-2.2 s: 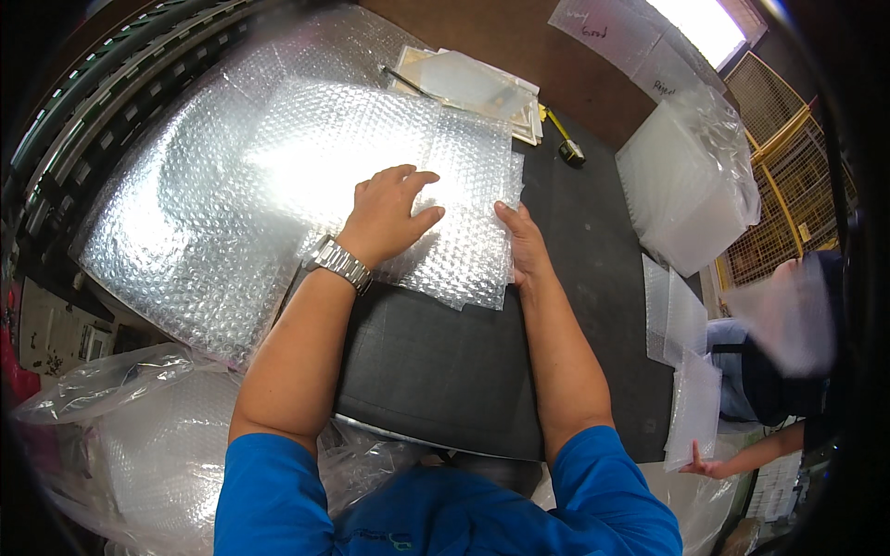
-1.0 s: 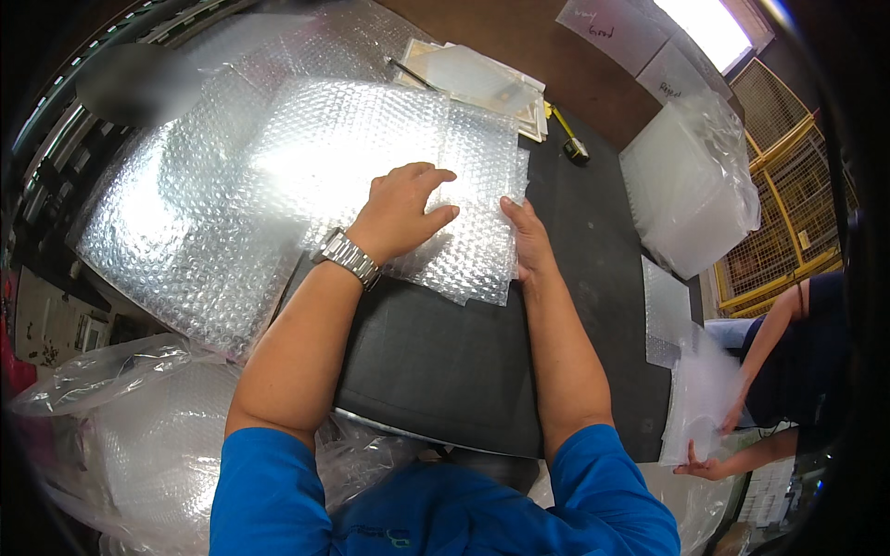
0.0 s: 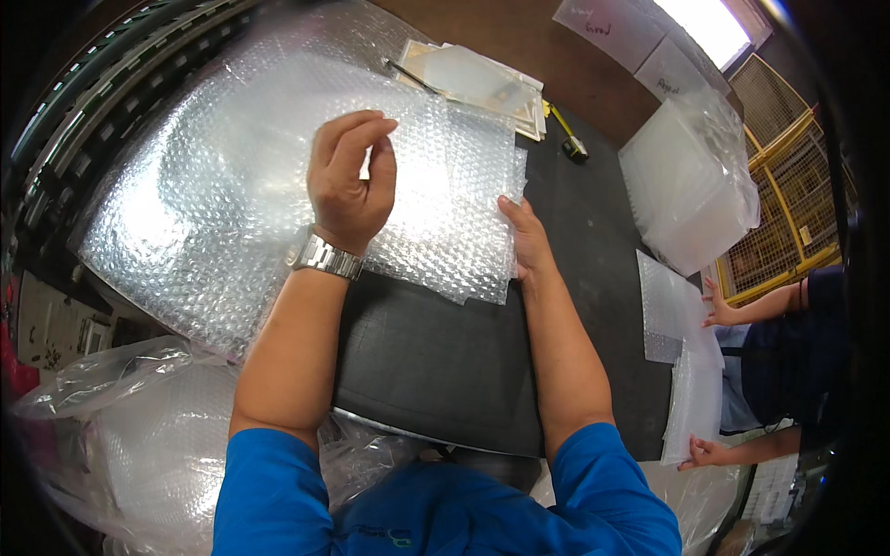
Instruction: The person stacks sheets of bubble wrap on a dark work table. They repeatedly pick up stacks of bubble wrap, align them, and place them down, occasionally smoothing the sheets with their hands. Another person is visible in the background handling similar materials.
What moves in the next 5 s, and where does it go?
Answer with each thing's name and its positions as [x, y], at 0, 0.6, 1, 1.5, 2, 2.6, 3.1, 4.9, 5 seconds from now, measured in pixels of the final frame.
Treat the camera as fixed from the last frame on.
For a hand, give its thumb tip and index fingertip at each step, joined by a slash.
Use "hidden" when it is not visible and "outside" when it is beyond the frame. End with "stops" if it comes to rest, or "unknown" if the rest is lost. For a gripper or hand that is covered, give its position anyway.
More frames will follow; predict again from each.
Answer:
stack of clear bubble wrap sheets: [424, 200] [419, 191] [419, 189] [418, 190] [417, 190] [416, 190] [416, 190] [565, 279] [570, 282]
left hand: [389, 144]/[391, 126] [452, 227]/[445, 183] [446, 201]/[436, 162] [436, 185]/[428, 152] [443, 179]/[446, 164] [446, 185]/[451, 167] [444, 185]/[447, 165] [435, 347]/[385, 189] [447, 357]/[393, 193]
right hand: [499, 200]/[497, 186] [502, 196]/[498, 185] [497, 200]/[499, 186] [496, 198]/[497, 186] [496, 198]/[497, 187] [497, 198]/[497, 186] [497, 199]/[497, 187] [615, 364]/[634, 286] [613, 364]/[636, 287]

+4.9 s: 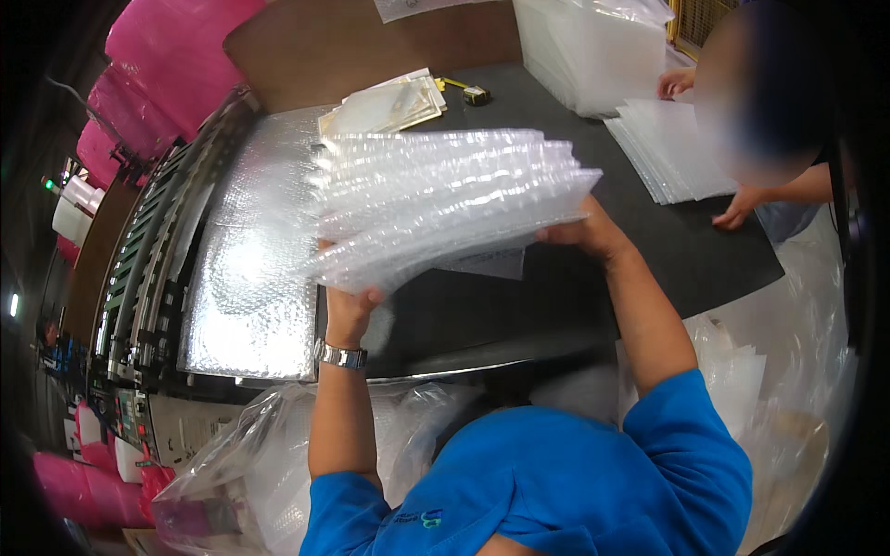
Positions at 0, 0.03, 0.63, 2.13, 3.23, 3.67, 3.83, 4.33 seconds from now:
stack of clear bubble wrap sheets: [445, 206] [447, 205] [468, 225] [402, 262] [402, 226] [393, 229] [337, 216] [227, 244]
left hand: [367, 298]/[321, 234] [374, 300]/[324, 234] [376, 329]/[354, 258] [377, 318]/[347, 282] [380, 329]/[365, 300] [384, 308]/[358, 285] [346, 304]/[298, 291] [263, 323]/[211, 340]
right hand: [550, 235]/[540, 164] [548, 237]/[541, 163] [580, 268]/[565, 208] [462, 244]/[352, 182] [519, 247]/[495, 165] [510, 230]/[492, 185] [499, 225]/[495, 193] [491, 245]/[486, 213]

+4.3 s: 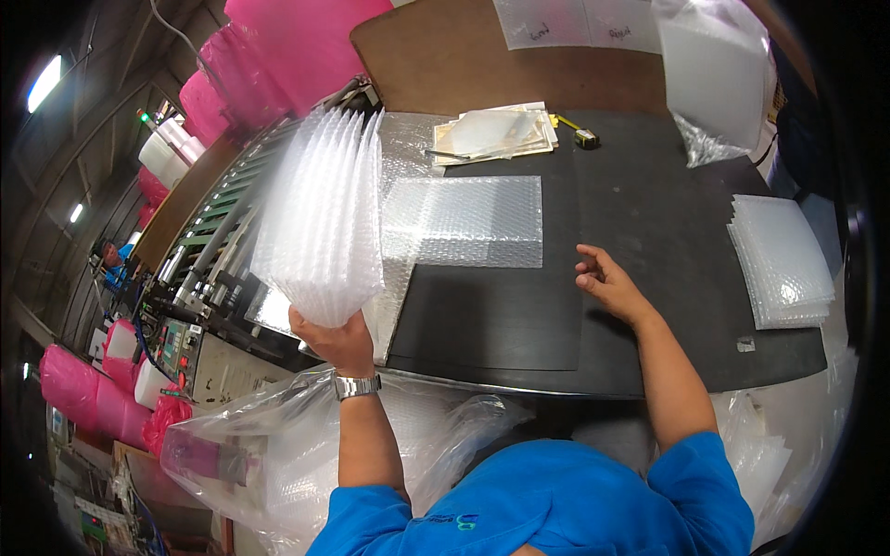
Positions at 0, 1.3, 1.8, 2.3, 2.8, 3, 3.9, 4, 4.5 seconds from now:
stack of clear bubble wrap sheets: [323, 220] [343, 224] [486, 240] [767, 317] [749, 456] [721, 383] stops
stack of clear bubble wrap sheets: [470, 222] [470, 222] hidden hidden hidden hidden [514, 232] [508, 233] [497, 223]
left hand: [351, 298]/[296, 298] [310, 288]/[339, 264] [464, 320]/[484, 299] [572, 301]/[570, 257] [562, 256]/[560, 227] [556, 251]/[554, 221] [488, 228]/[469, 211] [487, 238]/[464, 220] [510, 247]/[498, 226]
right hand: [578, 280]/[578, 250] [572, 286]/[573, 256] [597, 318]/[592, 257] [827, 401]/[826, 382] [739, 525]/[726, 524] [762, 519]/[755, 543] [536, 207]/[562, 188] [535, 203]/[557, 185] [523, 211]/[534, 198]

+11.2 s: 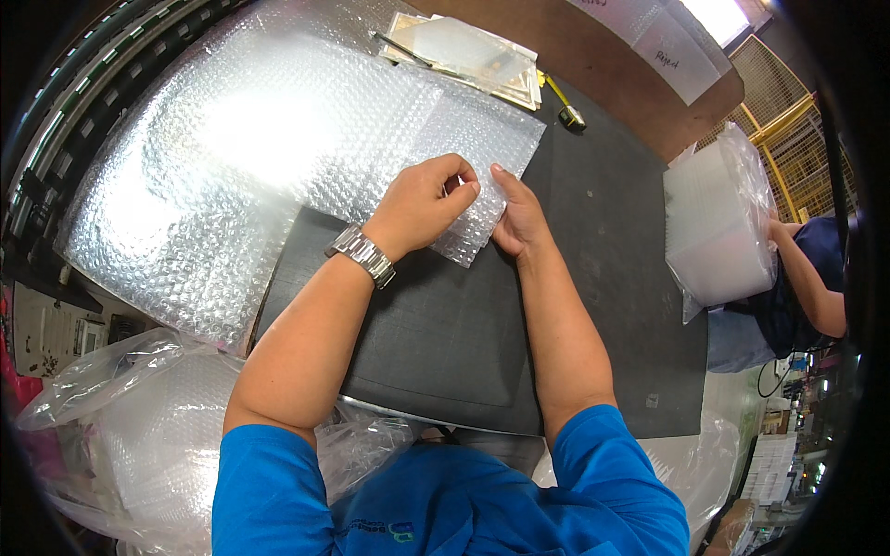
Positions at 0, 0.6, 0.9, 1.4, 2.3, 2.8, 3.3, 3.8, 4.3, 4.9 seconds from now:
stack of clear bubble wrap sheets: [439, 161] [439, 162] [439, 163] [436, 163] [438, 161] [434, 160] [415, 154] [463, 241] [545, 186] [526, 260]
left hand: [476, 189]/[469, 185] [480, 192]/[471, 187] [482, 195]/[474, 189] [484, 199]/[474, 192] [483, 198]/[475, 190] [480, 185]/[478, 173] [382, 168]/[349, 136] [320, 182]/[292, 146] [382, 178]/[353, 100] [340, 181]/[388, 171]
right hand: [495, 168]/[478, 164] [496, 167]/[479, 166] [494, 168]/[479, 165] [494, 168]/[479, 165] [494, 168]/[480, 165] [495, 167]/[477, 164] [482, 162]/[470, 154] [553, 264]/[546, 230] [595, 298]/[604, 232] [616, 339]/[635, 253]

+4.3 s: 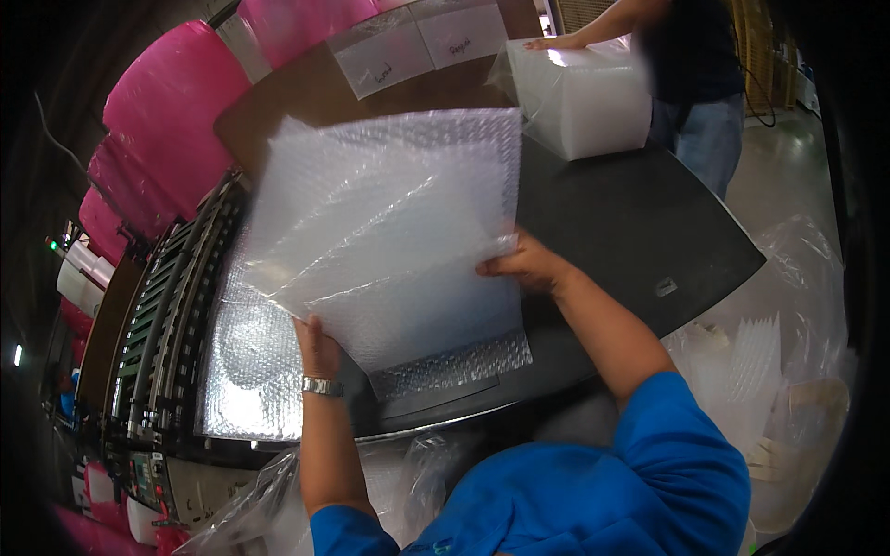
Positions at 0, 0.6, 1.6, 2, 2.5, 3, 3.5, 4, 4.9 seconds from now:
stack of clear bubble wrap sheets: [396, 250] [424, 293] [388, 308] [395, 289] [416, 294] [422, 296] [411, 290] [403, 288] [398, 309]
left hand: [314, 316]/[298, 286] [313, 326]/[344, 304] [360, 349]/[311, 304] [400, 359]/[359, 329] [416, 362]/[373, 334] [417, 365]/[374, 336] [407, 365]/[367, 341] [401, 368]/[358, 342] [396, 375]/[366, 352]
right hand: [483, 276]/[471, 229] [505, 289]/[492, 221] [422, 288]/[368, 186] [478, 256]/[481, 194] [349, 267]/[328, 218] [311, 221]/[339, 221] [344, 161]/[369, 168] [379, 141]/[396, 147] [397, 204]/[381, 197]

